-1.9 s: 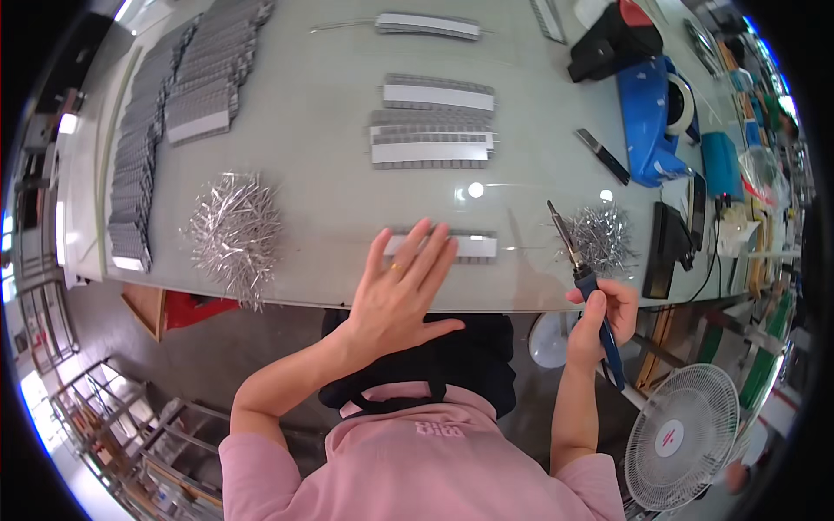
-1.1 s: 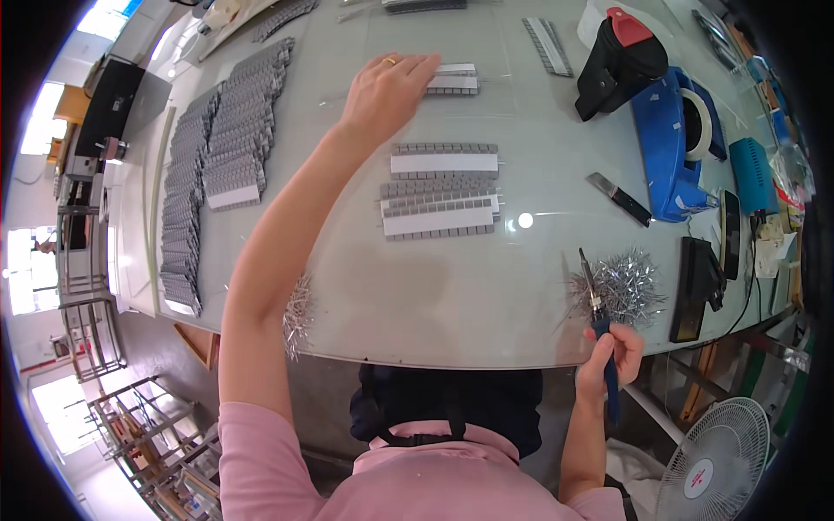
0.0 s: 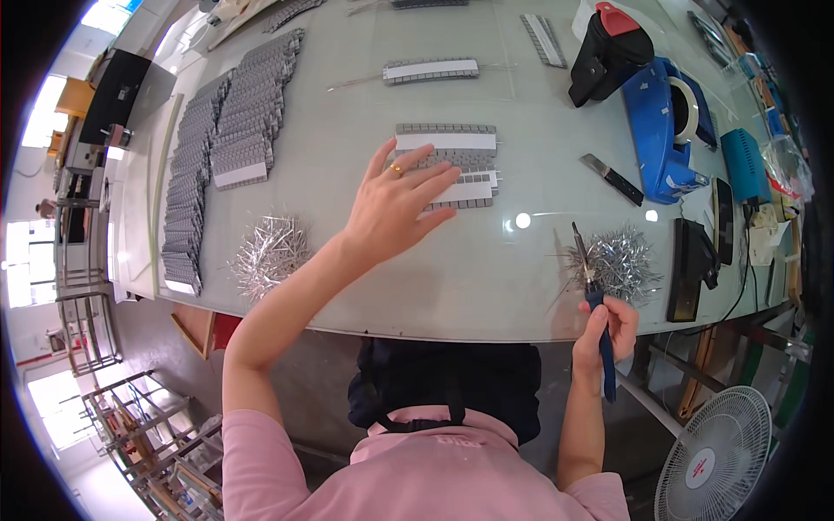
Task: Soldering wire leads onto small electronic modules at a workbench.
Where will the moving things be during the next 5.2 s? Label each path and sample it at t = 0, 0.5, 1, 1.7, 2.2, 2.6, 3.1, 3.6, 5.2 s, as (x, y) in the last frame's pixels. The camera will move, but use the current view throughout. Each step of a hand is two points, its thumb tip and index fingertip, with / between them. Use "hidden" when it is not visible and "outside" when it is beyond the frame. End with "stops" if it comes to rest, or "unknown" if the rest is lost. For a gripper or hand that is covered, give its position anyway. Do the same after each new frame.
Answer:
soldering iron with blue handle: (596, 300) (598, 298) (614, 316) (556, 341) (567, 330) (562, 333) (557, 336) (599, 330) (454, 311)
gray module with white stripe: (439, 193) (436, 274) (436, 273) (436, 281) (445, 277) (450, 276) stops
left hand: (446, 208)/(456, 175) (440, 295)/(458, 264) (509, 322)/(530, 279) (435, 331)/(454, 288) (454, 332)/(474, 287) (454, 331)/(478, 289) (462, 330)/(481, 286) (369, 279)/(341, 241) unknown
right hand: (597, 308)/(606, 300) (602, 306)/(608, 298) (619, 326)/(625, 320) (560, 346)/(570, 341) (574, 330)/(580, 329) (567, 337)/(576, 334) (559, 342)/(570, 338) (605, 339)/(614, 332) (460, 321)/(464, 311)

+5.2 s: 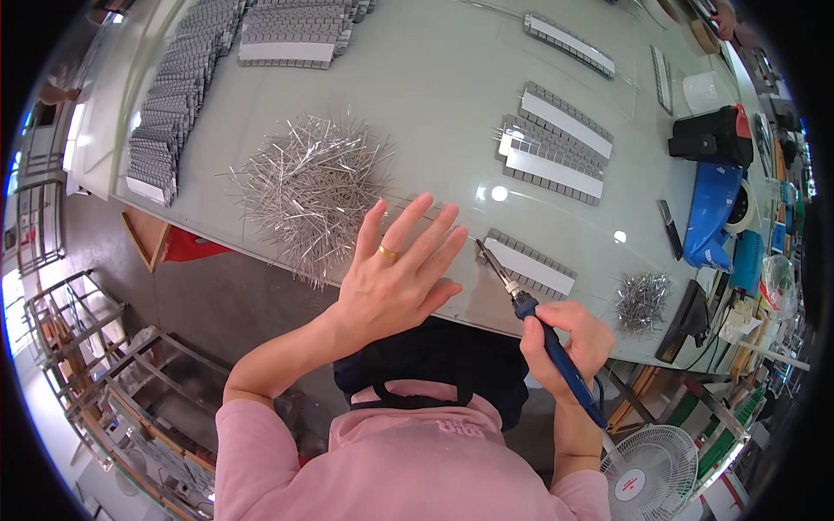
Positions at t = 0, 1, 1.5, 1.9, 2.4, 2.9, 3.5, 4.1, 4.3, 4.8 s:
soldering iron with blue handle: (528, 309) (623, 334) (634, 332) (615, 329) (618, 325) (615, 345) (611, 352) (576, 344) stops
gray module with white stripe: (528, 266) (521, 271) (561, 280) (565, 39) (574, 47) stops
gray module with white stripe: (554, 173) (554, 173) (554, 173) (554, 173) (549, 165) (514, 261) (503, 257) (512, 260) (518, 262) (524, 263)
short silver wire lead: hidden (577, 302) (616, 171) (625, 78) (641, 86) hidden hidden hidden hidden hidden
long silver wire lead: hidden (432, 225) (465, 94) (486, 6) (509, 12) stops
right hand: (529, 320)/(543, 313) (634, 343)/(632, 337) (641, 339)/(638, 334) (618, 338)/(623, 334) (619, 335)/(625, 331) (613, 354)/(621, 350) (609, 364)/(615, 358) (577, 350)/(584, 349) (583, 349)/(586, 349) (579, 354)/(588, 355)

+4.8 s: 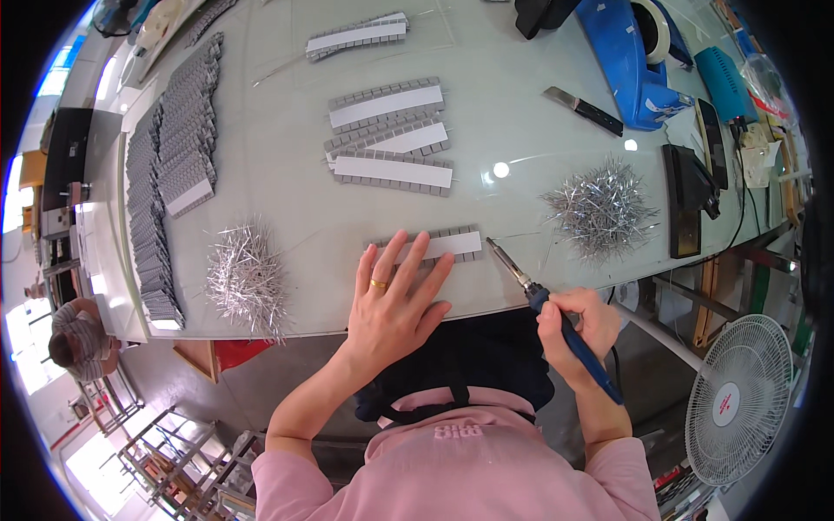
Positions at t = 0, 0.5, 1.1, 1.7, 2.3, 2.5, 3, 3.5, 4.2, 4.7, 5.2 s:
soldering iron with blue handle: (540, 300) (581, 300) (463, 307) (429, 298) (540, 246) (586, 245) (596, 257) (603, 248) (597, 256) (590, 256) (588, 252)
gray module with white stripe: (424, 249) (425, 248) (425, 248) (425, 248) (425, 248) (425, 248) (426, 249) (434, 313) (361, 38) (355, 44) (354, 42)
short silver wire lead: (517, 236) (517, 236) (517, 236) hidden hidden hidden hidden (509, 317) (431, 18) hidden hidden
long silver wire lead: hidden hidden (322, 267) (332, 265) (329, 263) (329, 263) (332, 263) (346, 303) hidden hidden hidden
right hand: (544, 306)/(556, 302) (584, 308)/(595, 302) (471, 313)/(482, 298) (439, 306)/(446, 295) (546, 253)/(549, 243) (600, 250)/(599, 239) (609, 262)/(607, 254) (616, 253)/(613, 245) (603, 268)/(609, 258) (596, 269)/(604, 259) (596, 266)/(603, 256)

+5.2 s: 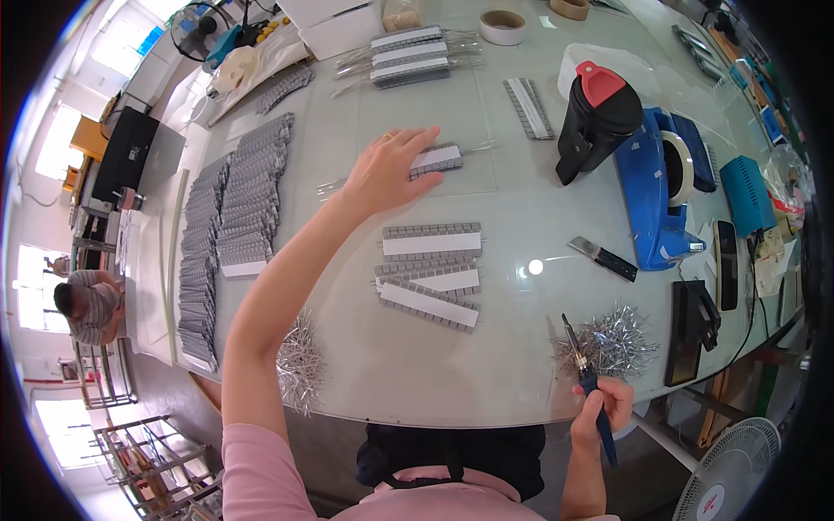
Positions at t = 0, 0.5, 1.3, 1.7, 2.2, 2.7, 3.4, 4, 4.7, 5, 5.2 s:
gray module with white stripe: (414, 162) (414, 164) (418, 162) (416, 161) (418, 162) (422, 163) (418, 166) (414, 166) (407, 141) (410, 162) (415, 166)
left hand: (435, 174)/(439, 132) (389, 187)/(386, 144) (428, 178)/(431, 142) (433, 175)/(440, 135) (440, 181)/(444, 137) (440, 180)/(444, 135) (416, 179)/(431, 135) (415, 181)/(421, 138) (405, 157)/(410, 106) (407, 178)/(421, 125) (411, 181)/(424, 130)

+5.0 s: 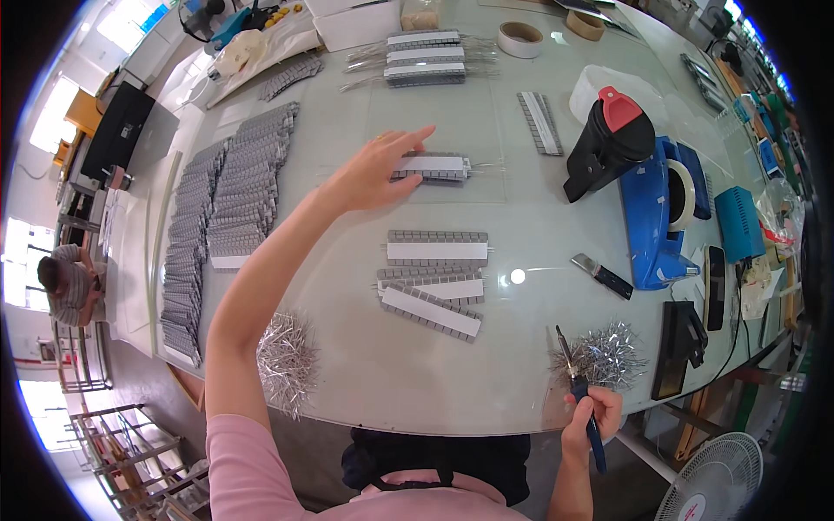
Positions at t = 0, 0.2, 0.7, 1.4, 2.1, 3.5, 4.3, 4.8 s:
left hand: (415, 180)/(435, 128) (418, 183)/(438, 133) (429, 180)/(446, 136) (426, 180)/(445, 134) (434, 182)/(451, 135) (438, 182)/(448, 132) (400, 192)/(406, 144) (391, 182)/(402, 150)

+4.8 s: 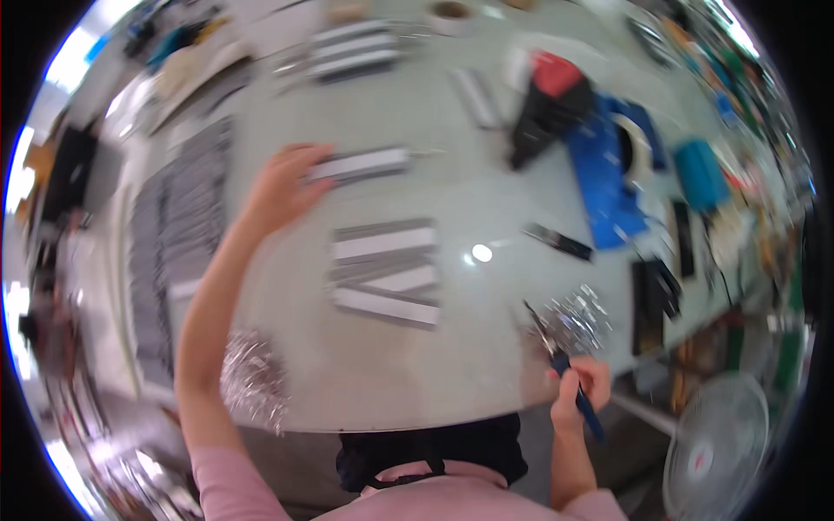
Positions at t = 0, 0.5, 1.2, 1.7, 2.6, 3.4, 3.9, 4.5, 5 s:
soldering iron with blue handle: (563, 366) (681, 326) (672, 290) (672, 290) (672, 290) (672, 290) (672, 290) (672, 290) (682, 296)
gray module with white stripe: (358, 164) (343, 162) (356, 162) (347, 160) (339, 156) (345, 155) (369, 166) stops
gray module with white stripe: (386, 307) (386, 307) (386, 307) (386, 307) (386, 307) (386, 307) (386, 307) (395, 315) (399, 368)
left hand: (326, 183)/(333, 149) (311, 181)/(322, 142) (306, 183)/(303, 159) (316, 183)/(311, 179) (316, 164)/(308, 166) (331, 171)/(323, 137) (347, 181)/(353, 146) (403, 373)/(399, 325) (484, 416)/(483, 381)
right hand: (573, 373)/(577, 368) (694, 323)/(687, 335) (404, 191)/(404, 177) (345, 172)/(330, 147) (344, 168)/(325, 139) (352, 166)/(332, 133) (408, 170)/(385, 140) (564, 346)/(569, 328) (684, 303)/(686, 305)

